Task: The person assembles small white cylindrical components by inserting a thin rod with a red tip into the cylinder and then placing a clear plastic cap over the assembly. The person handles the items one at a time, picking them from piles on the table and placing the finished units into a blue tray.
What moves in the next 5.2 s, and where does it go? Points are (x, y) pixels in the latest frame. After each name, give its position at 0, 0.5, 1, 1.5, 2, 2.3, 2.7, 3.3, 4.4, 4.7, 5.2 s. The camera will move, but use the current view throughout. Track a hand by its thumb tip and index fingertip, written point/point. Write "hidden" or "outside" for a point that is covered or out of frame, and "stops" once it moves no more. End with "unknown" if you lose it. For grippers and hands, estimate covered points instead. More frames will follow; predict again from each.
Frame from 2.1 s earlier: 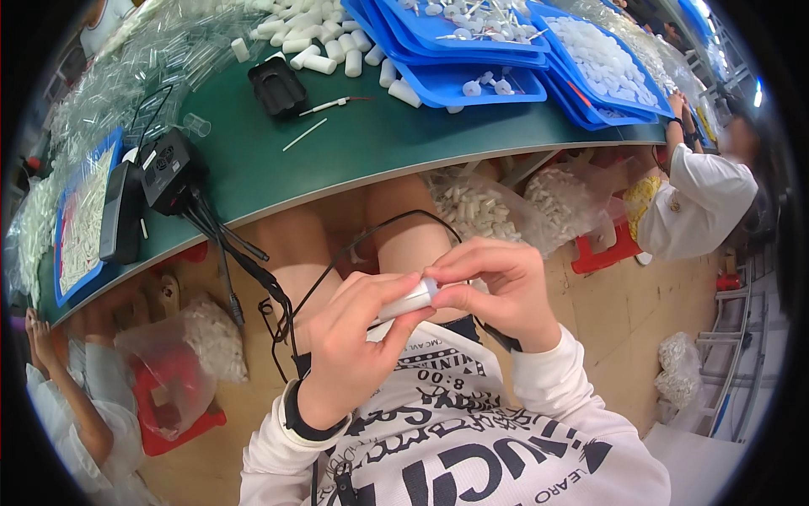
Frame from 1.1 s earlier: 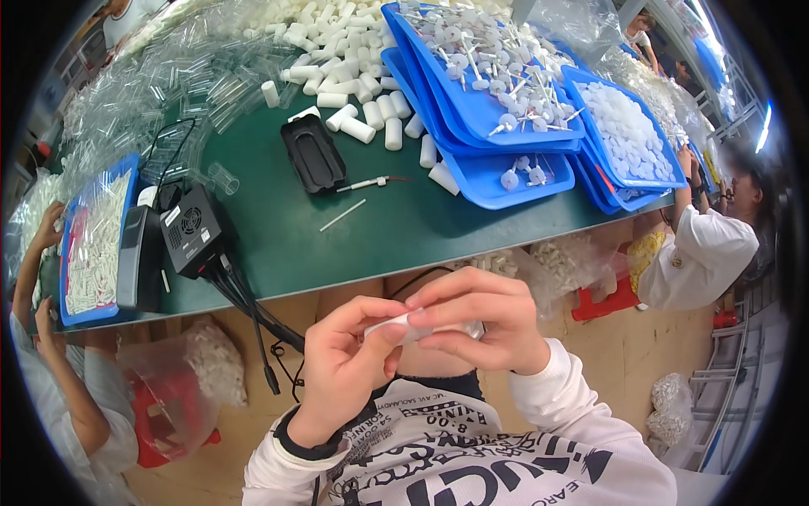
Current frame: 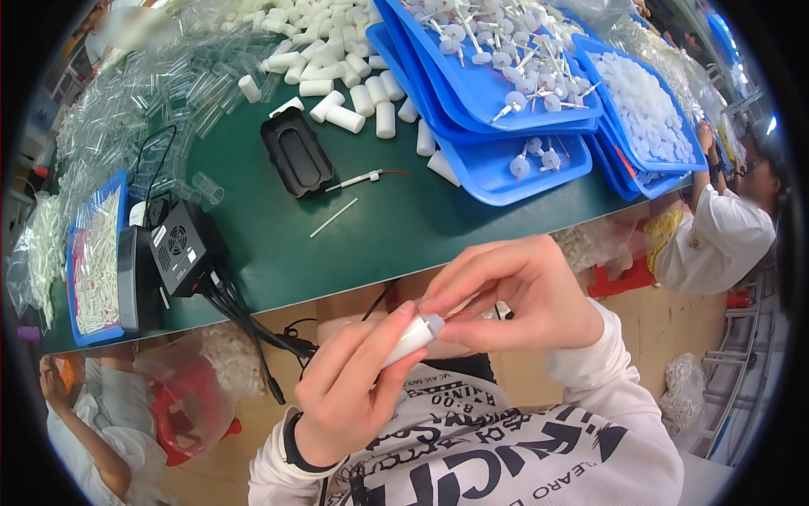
white cylinder assembly with clear sleeve: (411, 336) (422, 351) (396, 307) (402, 303) (400, 303) (400, 292) (397, 331) (409, 333) (406, 319) (431, 297) (538, 262)
left hand: (416, 347)/(406, 305) (421, 357)/(417, 318) (392, 302)/(404, 296) (398, 302)/(406, 289) (396, 299)/(407, 299) (397, 289)/(411, 295) (411, 338)/(397, 312) (401, 342)/(404, 318) (376, 327)/(360, 308) (414, 306)/(401, 292) (232, 250)/(219, 184)
right hand: (453, 334)/(433, 306) (455, 345)/(443, 326) (444, 318)/(432, 324) (409, 319)/(386, 341) (407, 321)/(379, 349) (414, 307)/(388, 344) (460, 307)/(436, 303) (425, 342)/(427, 322) (416, 351)/(443, 311) (440, 320)/(464, 295) (532, 265)/(537, 260)

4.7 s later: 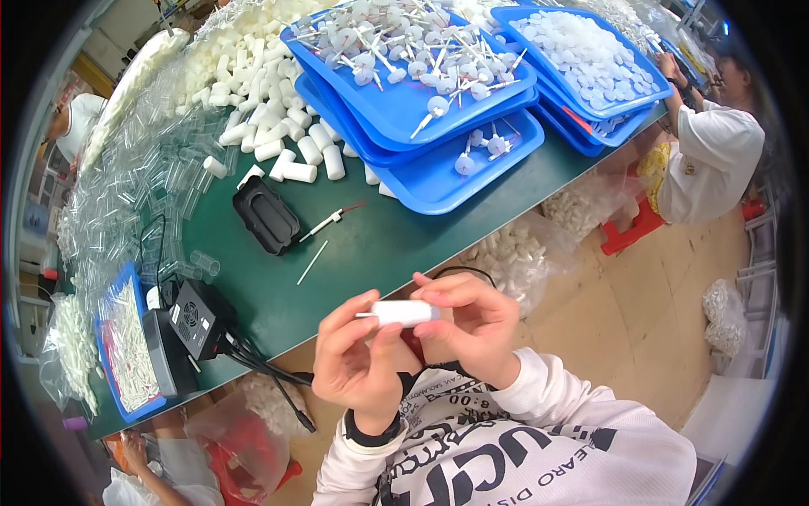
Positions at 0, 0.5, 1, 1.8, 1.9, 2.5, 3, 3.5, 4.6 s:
white cylinder assembly with clear sleeve: (402, 312) (535, 241) (530, 244) hidden hidden hidden hidden hidden hidden
white cylinder: (215, 167) (215, 167) (215, 167) (175, 147) (174, 179) (337, 296) (329, 294) (376, 310) (384, 316)
clear plastic tube: (205, 263) hidden hidden hidden hidden (320, 379) (341, 379) (364, 378) hidden
thin rod with round plug and red wire: hidden hidden hidden hidden hidden hidden outside (425, 273) (406, 313)
left hand: (389, 325)/(372, 316) (231, 313)/(207, 264) (192, 229)/(192, 228) (166, 170)/(158, 157) (177, 193)/(172, 167) (321, 310)/(327, 280) (319, 308)/(316, 283) (380, 333)/(344, 306) (378, 326)/(367, 308)
right hand: (418, 330)/(431, 303) (530, 246)/(533, 239) (525, 247)/(528, 242) (557, 88)/(553, 85) (520, 43)/(515, 35) (461, 35)/(473, 28) outside (443, 279)/(434, 238) (416, 326)/(404, 296)

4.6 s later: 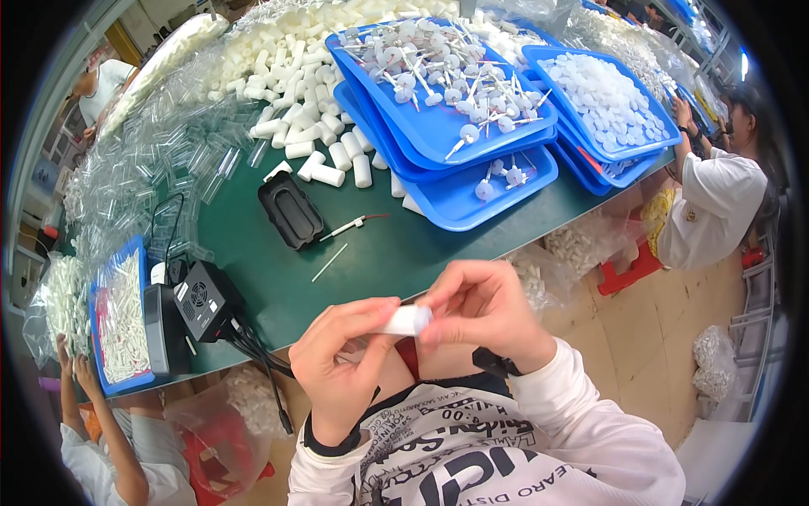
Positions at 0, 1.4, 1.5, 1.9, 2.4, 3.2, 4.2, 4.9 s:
white cylinder: (397, 320) (426, 304) (426, 305) (423, 311) (396, 316) (395, 326) (394, 346) (414, 358)
clear plastic tube: hidden (376, 318) (376, 319) (390, 321) (389, 321) (393, 328) (391, 348) (412, 360)
thin rod with round plug and red wire: (422, 318) (460, 298) (458, 300) (450, 302) (418, 304) (426, 314) (426, 338) (440, 346)
left hand: (392, 328)/(386, 309) (377, 324)/(383, 298) (380, 326)/(384, 301) (393, 331)/(395, 305) (402, 331)/(393, 302) (404, 337)/(400, 300) (411, 358)/(408, 323) (430, 368)/(417, 336)
right hand: (432, 330)/(423, 301) (444, 309)/(435, 292) (441, 316)/(432, 297) (433, 324)/(423, 300) (431, 316)/(424, 294) (448, 315)/(439, 284) (440, 361)/(431, 319) (449, 354)/(438, 337)

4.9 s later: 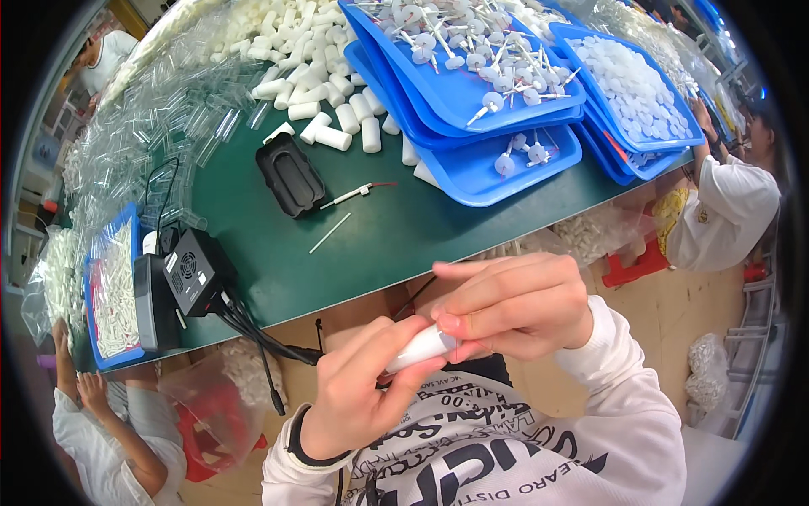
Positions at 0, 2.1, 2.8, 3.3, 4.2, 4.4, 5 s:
white cylinder: (418, 347) (413, 338) (409, 327) (412, 320) (420, 345) (416, 328) (408, 307)
clear plastic tube: (416, 348) (412, 339) (409, 328) (412, 321) (419, 346) (414, 329) (404, 308)
thin rod with round plug and red wire: (447, 334) (433, 329) (420, 310) (421, 306) (440, 337) (441, 320) (445, 299)
left hand: (434, 358)/(423, 321) (419, 343)/(411, 311) (398, 328)/(395, 295) (410, 324)/(399, 291) (415, 338)/(436, 334) (419, 334)/(427, 316) (402, 323)/(373, 309)
right hand: (458, 345)/(448, 325) (450, 334)/(443, 314) (435, 329)/(422, 295) (422, 357)/(432, 283) (451, 342)/(431, 316) (441, 336)/(425, 300) (436, 321)/(442, 288)

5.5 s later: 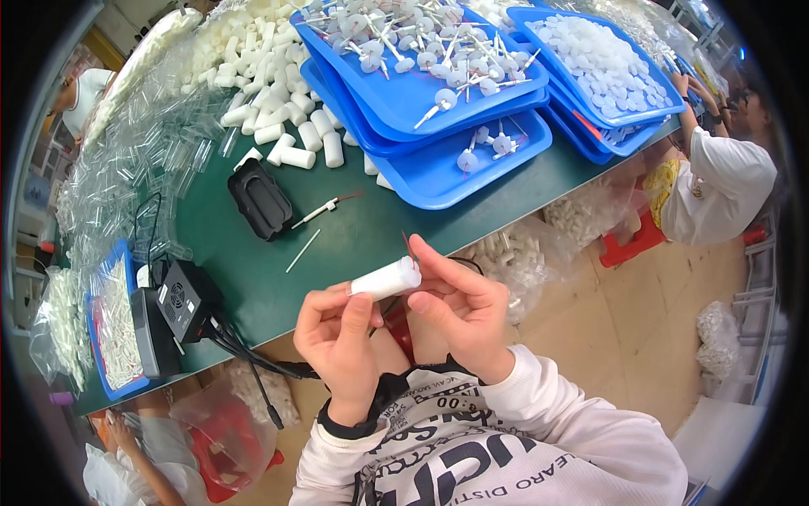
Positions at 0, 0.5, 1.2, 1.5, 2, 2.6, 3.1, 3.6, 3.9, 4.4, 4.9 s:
thin rod with round plug and red wire: (411, 269) (421, 284) hidden hidden hidden hidden hidden hidden hidden hidden hidden
white cylinder: hidden hidden hidden hidden hidden hidden (194, 75) (136, 152) (322, 127) (421, 223) (411, 238)
clear plastic tube: hidden hidden hidden hidden hidden hidden hidden (159, 276) (342, 280) (444, 297) (444, 292)
thin rod with round plug and red wire: hidden hidden hidden hidden hidden hidden outside outside outside (513, 126) (456, 199)
left hand: (365, 300)/(356, 304) (371, 298)/(365, 302) (207, 138)/(199, 130) (225, 143)/(215, 131) (210, 142)/(211, 133) (250, 130)/(244, 116) (216, 66)/(210, 73) (123, 175)/(165, 146) (337, 156)/(325, 100) (453, 242)/(433, 198) (434, 242)/(402, 195)
right hand: (413, 299)/(411, 247) (430, 270)/(408, 279) (513, 251)/(518, 243) (506, 265)/(516, 255) (518, 260)/(524, 251) (499, 28)/(492, 18) outside unknown

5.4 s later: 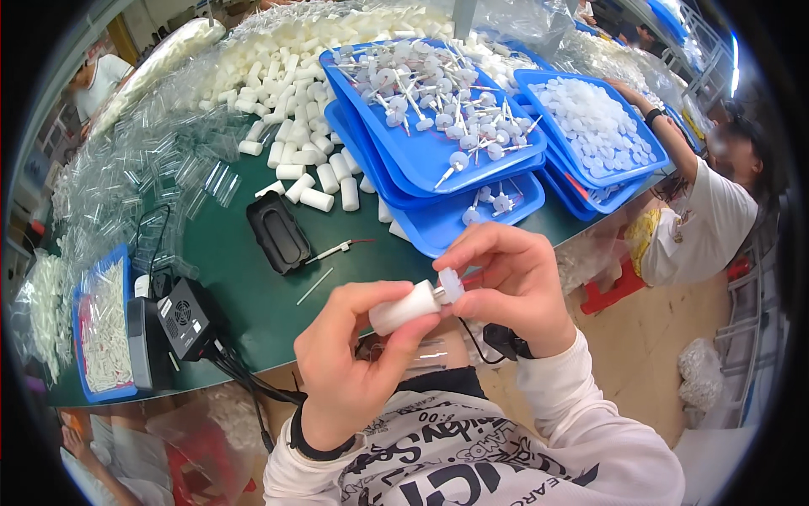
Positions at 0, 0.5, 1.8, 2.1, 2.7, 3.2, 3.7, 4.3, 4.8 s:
white cylinder: (404, 307) (396, 314) (427, 279) (428, 296) (407, 327) (410, 341) (408, 340) (405, 366) (414, 373)
clear plastic tube: (427, 354) (416, 354) (370, 303) (383, 310) (401, 331) (406, 343) (407, 341) (403, 366) (412, 374)
thin rod with round plug and red wire: (447, 287) (426, 295) (462, 276) (459, 287) (432, 320) (425, 331) (426, 330) (435, 350) (440, 364)
left hand: (429, 319)/(401, 282) (417, 323)/(396, 291) (374, 316)/(364, 284) (390, 321)/(383, 289) (408, 337)/(400, 309) (409, 350)/(407, 327) (403, 350)/(408, 321) (422, 381)/(419, 349) (420, 390)/(422, 357)
right hand: (453, 305)/(443, 242) (439, 309)/(435, 283) (428, 302)/(425, 269) (433, 310)/(427, 283) (439, 327)/(427, 298) (432, 340)/(418, 316) (429, 365)/(428, 320) (436, 390)/(424, 381) (435, 383)/(423, 349)

